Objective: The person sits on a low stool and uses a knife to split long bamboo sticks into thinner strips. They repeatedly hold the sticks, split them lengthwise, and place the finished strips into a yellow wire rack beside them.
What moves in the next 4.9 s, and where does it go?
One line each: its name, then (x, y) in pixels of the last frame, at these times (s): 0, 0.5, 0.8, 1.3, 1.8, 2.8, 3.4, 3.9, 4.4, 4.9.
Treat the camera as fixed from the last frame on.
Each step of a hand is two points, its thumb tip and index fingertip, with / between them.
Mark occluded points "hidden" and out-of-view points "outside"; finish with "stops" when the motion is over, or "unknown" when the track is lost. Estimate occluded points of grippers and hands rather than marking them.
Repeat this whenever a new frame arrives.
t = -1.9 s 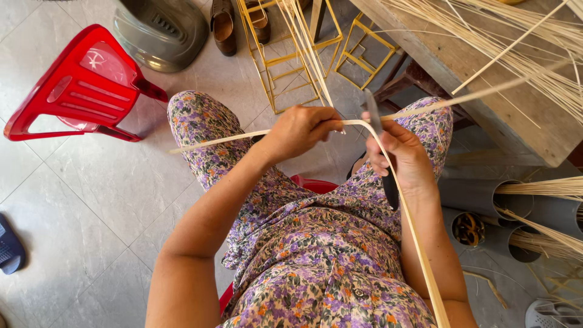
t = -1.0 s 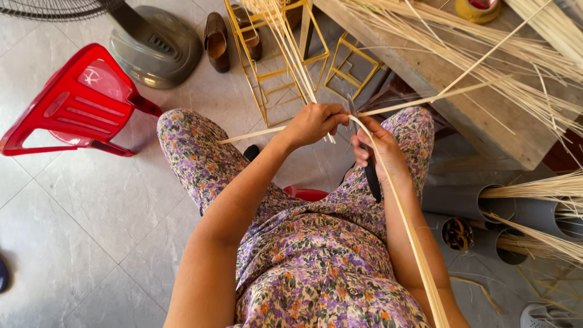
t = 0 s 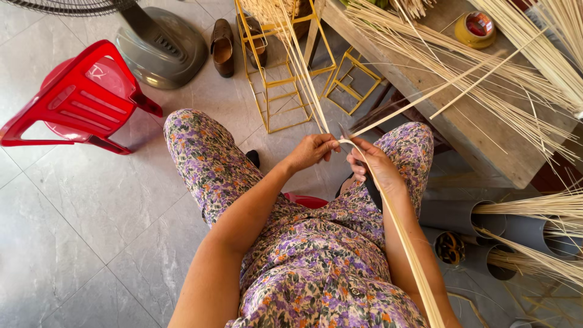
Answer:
black-handled knife: (363, 169) (372, 165) (371, 176) (368, 177) (369, 187) (385, 193) (417, 128) (397, 138) (400, 146) (415, 137)
long bamboo strip: (346, 140) (348, 151) (355, 150) (354, 156) (352, 159) (359, 157) (373, 121) (328, 157) (344, 172) (326, 205)
left hand: (337, 142)/(337, 152) (342, 149)/(340, 157) (342, 155)/(342, 162) (340, 161)/(339, 169) (342, 161)/(342, 170) (349, 174)/(348, 168) (386, 209)/(398, 192) (340, 152)/(345, 140) (354, 171)/(360, 169) (333, 207)/(337, 209)
right hand: (355, 151)/(347, 138) (372, 144)/(364, 137) (367, 157)/(358, 149) (364, 161)/(352, 152) (361, 166)/(351, 156) (372, 162)/(368, 154) (414, 141)/(421, 117) (387, 140)/(411, 117) (389, 147)/(409, 133) (411, 147)/(419, 129)

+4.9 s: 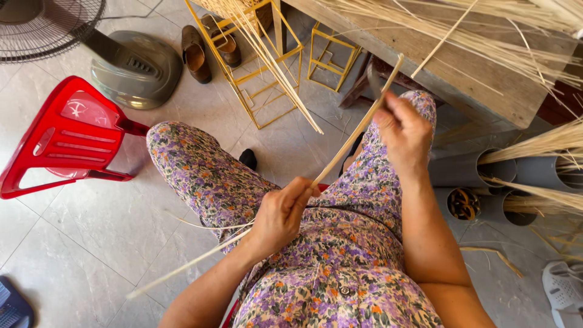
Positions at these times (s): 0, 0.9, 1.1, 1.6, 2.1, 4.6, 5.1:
black-handled knife: (380, 98) (377, 133) (380, 127) (423, 116) (425, 124) (377, 153) (387, 140)
long bamboo strip: (305, 190) (296, 191) (294, 193) (301, 166) (324, 131) (228, 73) (277, 44)
thin bamboo strip: hidden (339, 151) (314, 177) (312, 190) (331, 161) (249, 82) (203, 57)
left hand: (309, 190)/(315, 191) (296, 190)/(304, 187) (297, 195)/(305, 184) (231, 174)/(238, 166) (308, 272)/(324, 242) unknown
right hand: (378, 110)/(383, 89) (367, 127)/(348, 110) (368, 118)/(359, 120) (425, 93)/(414, 105) (446, 88)/(431, 98) (363, 137)/(363, 146) (375, 120)/(372, 127)

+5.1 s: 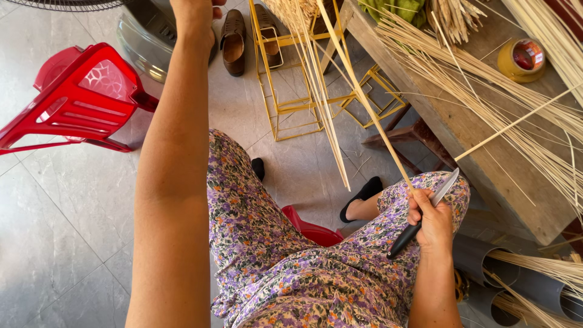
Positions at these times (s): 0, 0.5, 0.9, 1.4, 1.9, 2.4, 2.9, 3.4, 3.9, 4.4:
black-handled knife: (424, 213) (403, 200) (406, 198) (382, 191) (363, 191) (355, 195) (360, 196) (365, 170) (362, 160) (370, 170)
long bamboo strip: (363, 98) (345, 94) (361, 93) (353, 99) (341, 102) (335, 102) (344, 102) stops
thin bamboo strip: (267, 70) (229, 30) hidden hidden hidden hidden hidden hidden hidden hidden
bunch of bamboo strips: (321, 98) (321, 98) (321, 98) (321, 98) (321, 98) (315, 105) (313, 113) stops
left hand: outside outside (13, 40)/(18, 45) (113, 112)/(89, 91) (328, 144)/(312, 124) (328, 124)/(328, 131) (321, 129)/(321, 133) (324, 130)/(326, 132) (322, 132)/(323, 132) (320, 128)/(324, 128)
right hand: (418, 190)/(412, 194) (401, 176)/(395, 180) (406, 175)/(400, 179) (382, 166)/(376, 169) (362, 169)/(355, 169) (353, 173)/(345, 172) (358, 173)/(350, 171) (343, 158)/(347, 149) (344, 151)/(347, 151) (353, 157)/(355, 157)

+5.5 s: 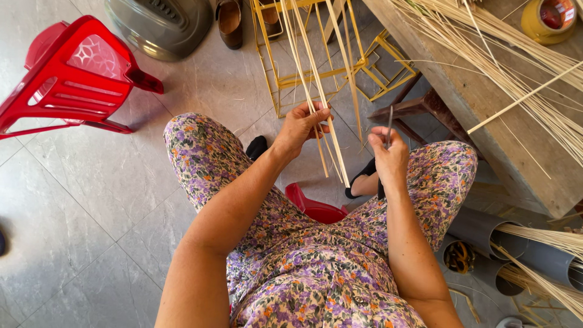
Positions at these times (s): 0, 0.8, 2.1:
black-handled knife: (385, 150) (397, 165) (381, 189)
bunch of bamboo strips: (315, 91) (316, 85) (323, 113)
long bamboo strip: hidden (371, 93) (296, 114)
left hand: (326, 110)/(327, 110) (325, 97)/(331, 97) (310, 160)/(305, 137)
right hand: (371, 135)/(374, 131) (379, 151)/(372, 154) (355, 192)/(351, 190)

